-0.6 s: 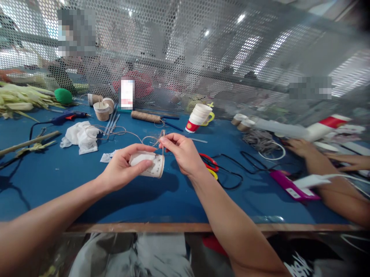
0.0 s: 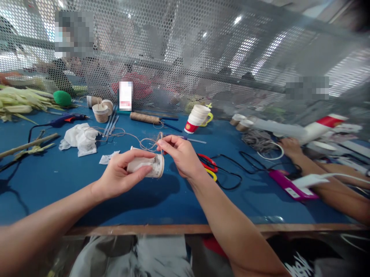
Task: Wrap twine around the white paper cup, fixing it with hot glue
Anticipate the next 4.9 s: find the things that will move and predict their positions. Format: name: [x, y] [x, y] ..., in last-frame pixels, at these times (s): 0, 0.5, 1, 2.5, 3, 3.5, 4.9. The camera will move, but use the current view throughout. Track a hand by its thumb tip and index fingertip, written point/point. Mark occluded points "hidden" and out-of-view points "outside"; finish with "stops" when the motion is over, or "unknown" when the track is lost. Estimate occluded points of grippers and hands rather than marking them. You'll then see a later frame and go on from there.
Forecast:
white paper cup: [147, 164] [147, 163] [146, 162] [135, 154] [143, 150] [139, 154] [139, 157]
strand of jute twine: [161, 146] [160, 146] [157, 145] [148, 160] [155, 152] [152, 150] [146, 156]
left hand: [149, 168]/[154, 158] [149, 169]/[154, 162] [148, 168]/[153, 161] [139, 141]/[138, 140] [148, 157]/[149, 142] [146, 151]/[148, 140] [145, 148]/[143, 147]
right hand: [157, 141]/[158, 146] [156, 142]/[157, 146] [154, 144]/[155, 148] [146, 155]/[149, 155] [157, 144]/[158, 149] [158, 143]/[156, 149] [184, 145]/[187, 147]

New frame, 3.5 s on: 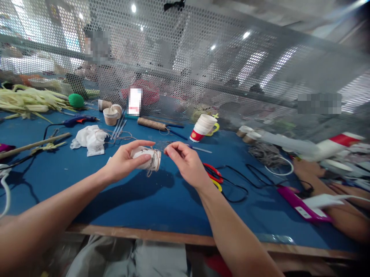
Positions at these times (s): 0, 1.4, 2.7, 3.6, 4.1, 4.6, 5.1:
blue hot glue gun: [187, 146] [186, 149] [188, 159] [188, 160] [188, 160] [188, 162] [191, 159]
strand of jute twine: [159, 155] [152, 161] stops
left hand: [153, 156]/[156, 146] [152, 153]/[150, 152] [148, 149]/[146, 148] stops
right hand: [165, 150]/[163, 155] [188, 153]/[192, 156] [179, 168]/[186, 175] [180, 169]/[186, 177] [179, 169]/[186, 177] [180, 171]/[187, 180] [182, 167]/[190, 176]

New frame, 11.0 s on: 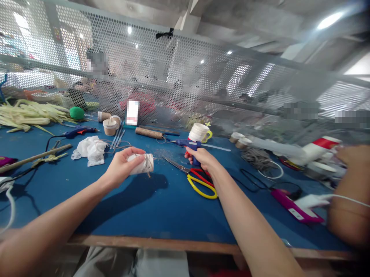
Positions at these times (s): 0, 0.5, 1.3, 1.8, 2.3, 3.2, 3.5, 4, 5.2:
white paper cup: [141, 164] [149, 170] [153, 182] [149, 178] [150, 179] [150, 179] [150, 179] stops
blue hot glue gun: [193, 146] [183, 154] stops
strand of jute twine: [149, 165] [158, 171] [161, 168] [166, 165] [164, 165] [164, 165] [165, 165] [165, 165] [161, 170]
left hand: [147, 156]/[145, 155] [153, 173]/[155, 168] [157, 183]/[160, 174] [157, 171]/[155, 166] [157, 174]/[156, 168] [157, 174]/[156, 169] [156, 174]/[156, 169] [157, 175]/[157, 170] [155, 172]/[154, 168]
right hand: [184, 148]/[187, 155] [178, 150]/[180, 156] [156, 159]/[158, 161] [167, 153]/[165, 148] [162, 155]/[163, 150] [162, 156]/[161, 152] [162, 156]/[162, 153] [163, 155]/[163, 152] [156, 163]/[156, 161]

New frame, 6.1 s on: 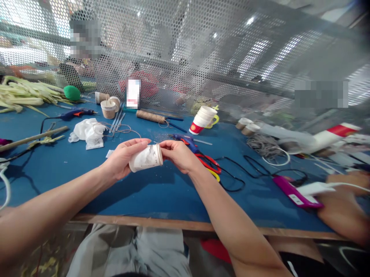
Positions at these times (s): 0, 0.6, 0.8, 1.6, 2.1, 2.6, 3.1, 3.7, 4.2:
white paper cup: [146, 158] [150, 157] [146, 153] [147, 152] [144, 153] [144, 153] [144, 150] [154, 157] [154, 156]
strand of jute twine: [159, 153] [164, 150] [159, 150] [157, 151] [157, 150] [156, 151] [157, 143] [167, 155] [166, 156]
left hand: [149, 143]/[150, 142] [156, 152]/[155, 148] [153, 144]/[150, 142] [153, 148]/[151, 145] [145, 140]/[149, 140] [144, 141]/[150, 141] [142, 136]/[148, 135] [156, 160]/[162, 145] [155, 160]/[161, 151]
right hand: [153, 151]/[155, 149] [166, 137]/[167, 141] [167, 137]/[167, 145] [158, 152]/[159, 153] [160, 145]/[160, 152] [156, 154]/[160, 154] [163, 145]/[161, 145] [174, 133]/[159, 145] [177, 130]/[159, 141]

